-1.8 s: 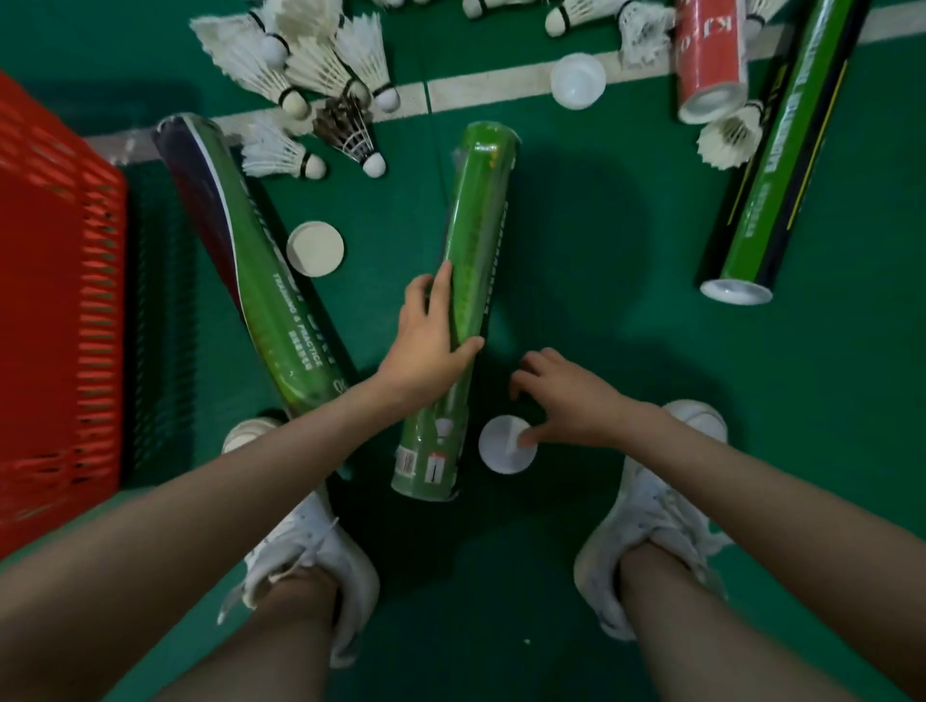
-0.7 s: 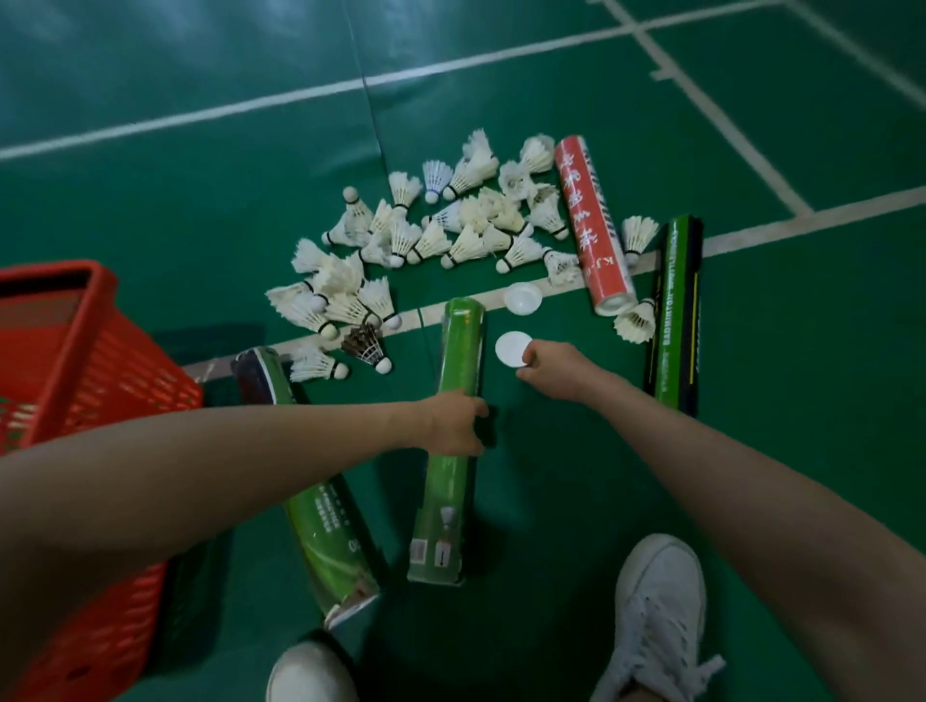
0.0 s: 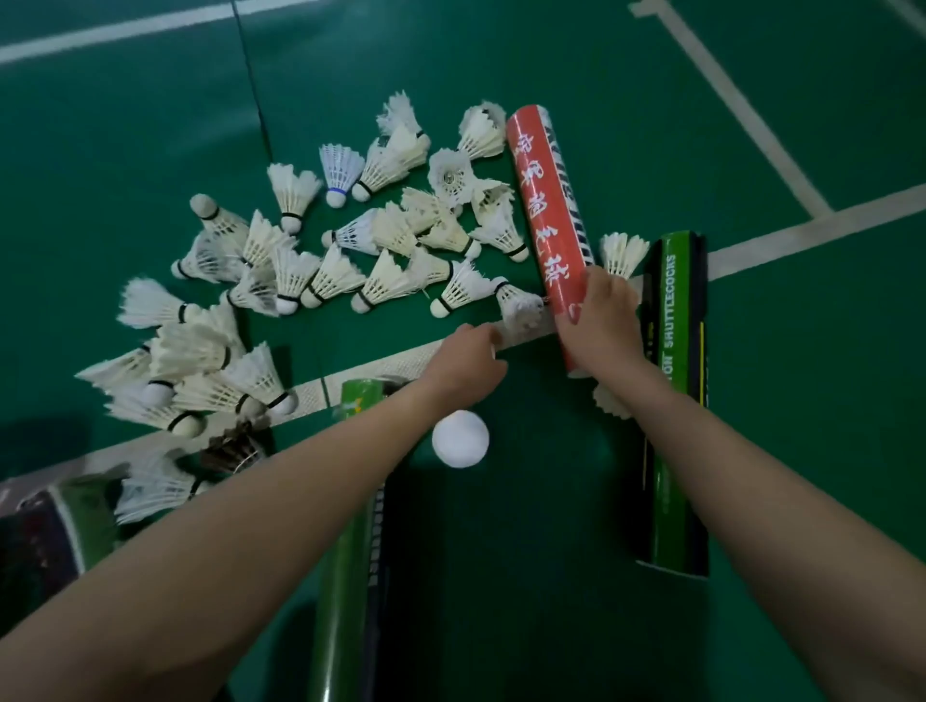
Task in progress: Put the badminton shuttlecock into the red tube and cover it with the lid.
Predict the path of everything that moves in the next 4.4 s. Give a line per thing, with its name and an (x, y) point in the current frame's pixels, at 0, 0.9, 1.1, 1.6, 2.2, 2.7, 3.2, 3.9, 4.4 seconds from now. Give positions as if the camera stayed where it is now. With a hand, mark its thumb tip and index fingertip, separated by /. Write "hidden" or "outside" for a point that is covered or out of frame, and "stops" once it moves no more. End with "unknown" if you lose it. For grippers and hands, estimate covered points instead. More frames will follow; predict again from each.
red shuttlecock tube: (554, 232) (558, 180) (546, 171) (444, 270) (247, 302) (271, 338) (282, 356) (237, 403) (240, 443)
white feather shuttlecock: (463, 288) (463, 288) (463, 288) (463, 288) (463, 288) (465, 301) (473, 270) (425, 220) hidden
left hand: (501, 356)/(498, 333) (571, 184)/(571, 217) (569, 243)/(538, 226) (471, 296)/(441, 221) (269, 322)/(273, 225) (327, 355)/(292, 277) (339, 363)/(304, 279) (287, 416)/(246, 321) (292, 441)/(247, 353)
right hand: (561, 310)/(588, 272) (553, 163)/(566, 181) (549, 169)/(560, 184) (455, 200)/(464, 226) (410, 212)/(447, 190) (463, 295)/(475, 261) (465, 290)/(481, 244) (428, 201)/(418, 182) (445, 281)/(432, 238)

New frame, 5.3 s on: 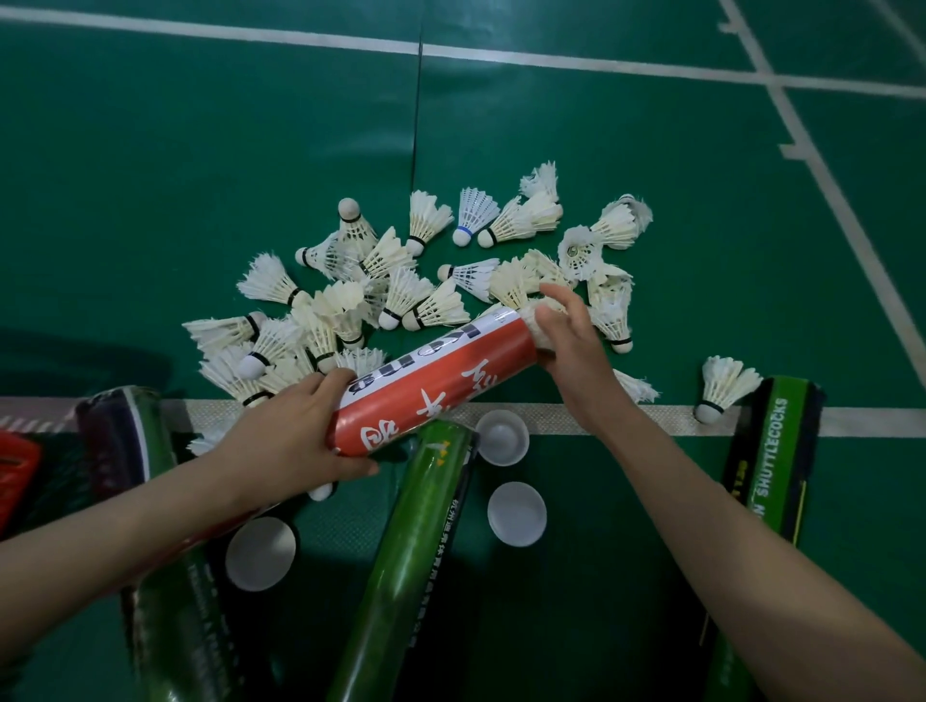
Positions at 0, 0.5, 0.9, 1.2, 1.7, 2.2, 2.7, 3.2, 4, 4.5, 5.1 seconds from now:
red shuttlecock tube: (311, 439) (291, 434) (269, 431) (292, 427) (337, 389) (409, 383) (378, 422) (391, 414) (444, 405) (415, 397) (396, 401)
white feather shuttlecock: hidden hidden (487, 348) (546, 328) (582, 310) hidden hidden hidden hidden hidden hidden
white feather shuttlecock: (634, 386) (634, 386) (634, 386) (634, 386) (634, 386) (634, 386) (618, 381) (637, 345) hidden hidden hidden
white feather shuttlecock: (725, 386) (725, 386) (725, 386) (725, 386) (725, 386) (725, 386) (725, 386) (725, 386) (687, 346) (660, 318) (600, 277)
left hand: (386, 466)/(362, 369) (366, 451)/(337, 361) (356, 426)/(319, 352) (371, 429)/(343, 355) (389, 420)/(384, 325) (452, 415)/(453, 322) (445, 436)/(429, 345) (445, 439)/(437, 344) (516, 419)/(512, 333) (482, 409)/(473, 323) (459, 418)/(441, 325)
right hand: (534, 300)/(523, 286) (520, 319)/(512, 286) (501, 356)/(497, 321) (528, 335)/(540, 306) (564, 327)/(547, 277) (646, 268)/(604, 249) (597, 389)/(622, 368) (615, 318)/(591, 318) (690, 381)/(725, 343) (682, 303)/(675, 290) (625, 268)/(596, 266)

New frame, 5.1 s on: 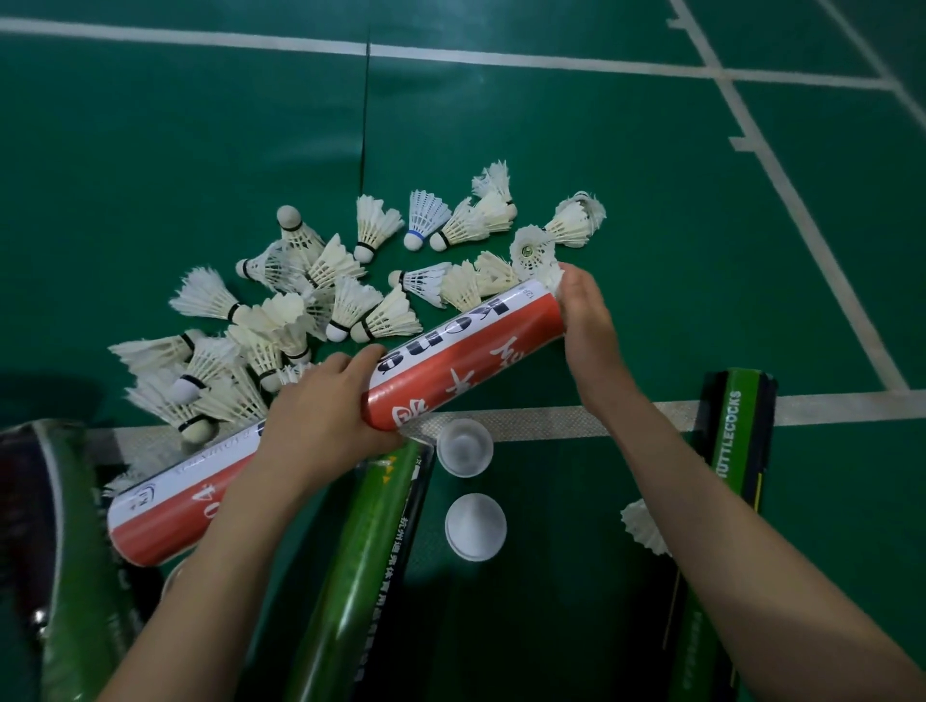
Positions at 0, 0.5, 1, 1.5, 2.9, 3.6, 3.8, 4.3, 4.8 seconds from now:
red shuttlecock tube: (339, 420) (325, 426) (328, 431) (350, 418) (317, 425) (334, 424) (325, 429) (293, 448) (295, 451)
white feather shuttlecock: hidden (559, 302) (557, 314) (557, 266) hidden hidden hidden hidden hidden
white feather shuttlecock: (532, 250) (532, 250) (532, 250) (532, 250) (535, 267) (550, 301) (535, 308) hidden hidden
white feather shuttlecock: (517, 305) (517, 305) (517, 305) (517, 305) (517, 305) (513, 304) (513, 304) (511, 304) (554, 310)
left hand: (407, 433)/(385, 336) (402, 423)/(371, 338) (406, 434)/(373, 350) (413, 435)/(382, 338) (384, 431)/(347, 344) (392, 451)/(370, 350) (390, 450)/(367, 353) (373, 439)/(337, 360) (373, 444)/(336, 363)
right hand: (571, 268)/(544, 267) (564, 300)/(578, 281) (554, 318)/(567, 324) (559, 273)/(556, 282) (548, 238)/(554, 240) (589, 239)/(516, 254) (558, 255)/(496, 263) (522, 297)/(526, 272) (537, 311)/(562, 293)

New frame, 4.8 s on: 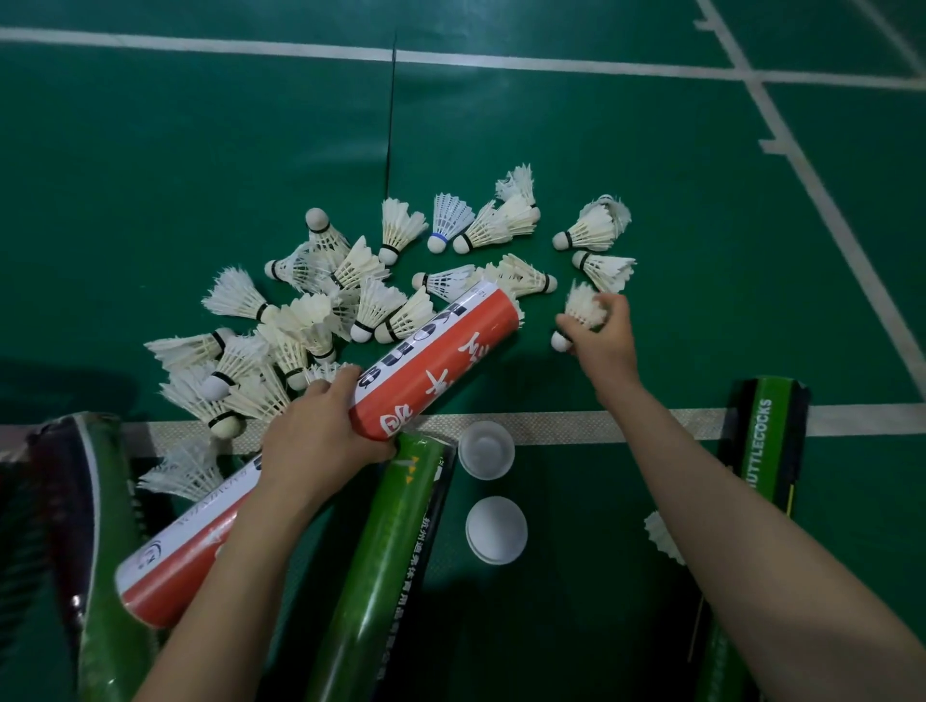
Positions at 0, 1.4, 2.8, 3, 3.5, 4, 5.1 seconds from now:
red shuttlecock tube: (321, 449) (384, 397) (347, 426) (338, 438) (305, 451) (305, 452) (367, 461)
white feather shuttlecock: (487, 286) (487, 286) (487, 286) (487, 286) (501, 299) (514, 310) hidden
left hand: (397, 444)/(362, 363) (444, 408)/(426, 324) (416, 446)/(387, 347) (410, 451)/(378, 356) (383, 439)/(339, 379) (381, 443)/(339, 379) (450, 462)/(428, 373)
right hand: (562, 315)/(587, 297) (598, 263)/(584, 270) (553, 259)/(511, 263) (540, 266)/(502, 266) (501, 300)/(478, 250) (512, 298)/(520, 275) (595, 303)/(545, 304)

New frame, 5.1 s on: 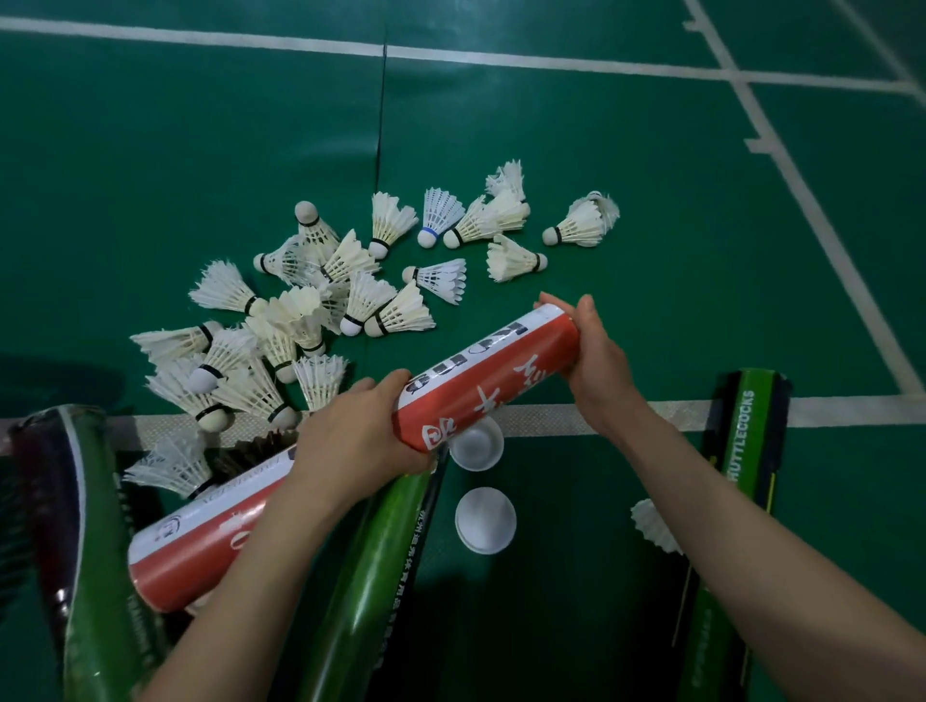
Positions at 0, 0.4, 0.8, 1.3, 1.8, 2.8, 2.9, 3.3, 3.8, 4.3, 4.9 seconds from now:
red shuttlecock tube: (356, 453) (379, 486) (387, 501) (356, 476) (353, 430) (306, 434) (300, 435) (294, 441) (328, 432) (353, 429) (344, 434)
white feather shuttlecock: (655, 524) (655, 524) (673, 528) (633, 368) (590, 307) hidden hidden hidden hidden hidden hidden
white feather shuttlecock: (514, 259) (514, 259) (514, 259) (514, 259) (514, 259) (505, 258) (506, 258) (518, 269) (556, 269) (564, 283) hidden
left hand: (438, 454)/(418, 366) (476, 488)/(460, 399) (485, 508)/(471, 414) (457, 480)/(434, 381) (415, 457)/(396, 351) (387, 424)/(341, 342) (383, 424)/(334, 344) (375, 423)/(325, 347) (398, 439)/(358, 345) (413, 457)/(384, 354) (418, 449)/(386, 348)
right hand: (583, 298)/(534, 299) (625, 373)/(614, 381) (646, 533)/(636, 469) (647, 343)/(642, 338) (589, 310)/(569, 289) (516, 278)/(494, 247) (530, 291)/(503, 259) (543, 284)/(534, 261) (557, 256)/(563, 284) (587, 244)/(559, 239) (556, 261)/(503, 269)

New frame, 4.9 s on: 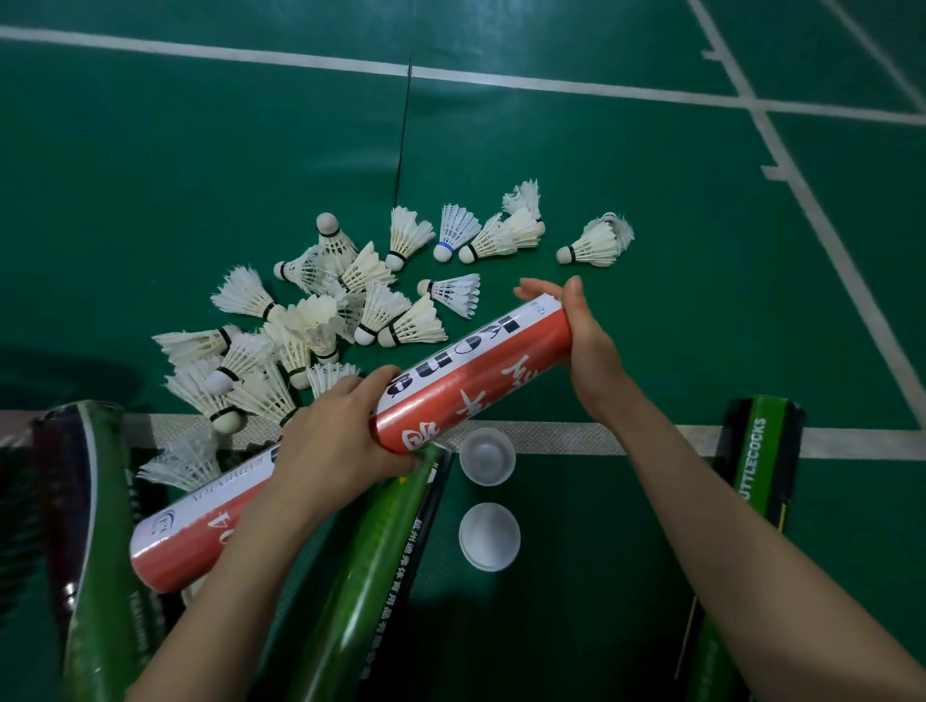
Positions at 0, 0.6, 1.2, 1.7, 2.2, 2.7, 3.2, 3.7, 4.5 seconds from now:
red shuttlecock tube: (353, 440) (310, 457) (301, 465) (373, 441) (353, 452) (364, 442) (355, 437) (354, 448) (335, 462)
bluish-white shuttlecock with black band: (451, 292) (451, 292) (505, 293) (578, 312) (567, 324) (561, 300) (555, 307) (551, 314) (553, 354)
left hand: (425, 458)/(399, 357) (395, 446)/(349, 366) (382, 462)/(341, 380) (433, 470)/(406, 366) (417, 474)/(395, 373) (432, 464)/(402, 364) (413, 458)/(386, 360) (419, 465)/(388, 368) (422, 458)/(379, 389)
right hand: (569, 279)/(516, 284) (496, 278)/(481, 283) (508, 276)/(514, 272) (569, 280)/(564, 287) (591, 259)/(529, 279) (565, 261)/(545, 273) (566, 261)/(534, 272) (552, 276)/(525, 283) (584, 341)/(589, 335)

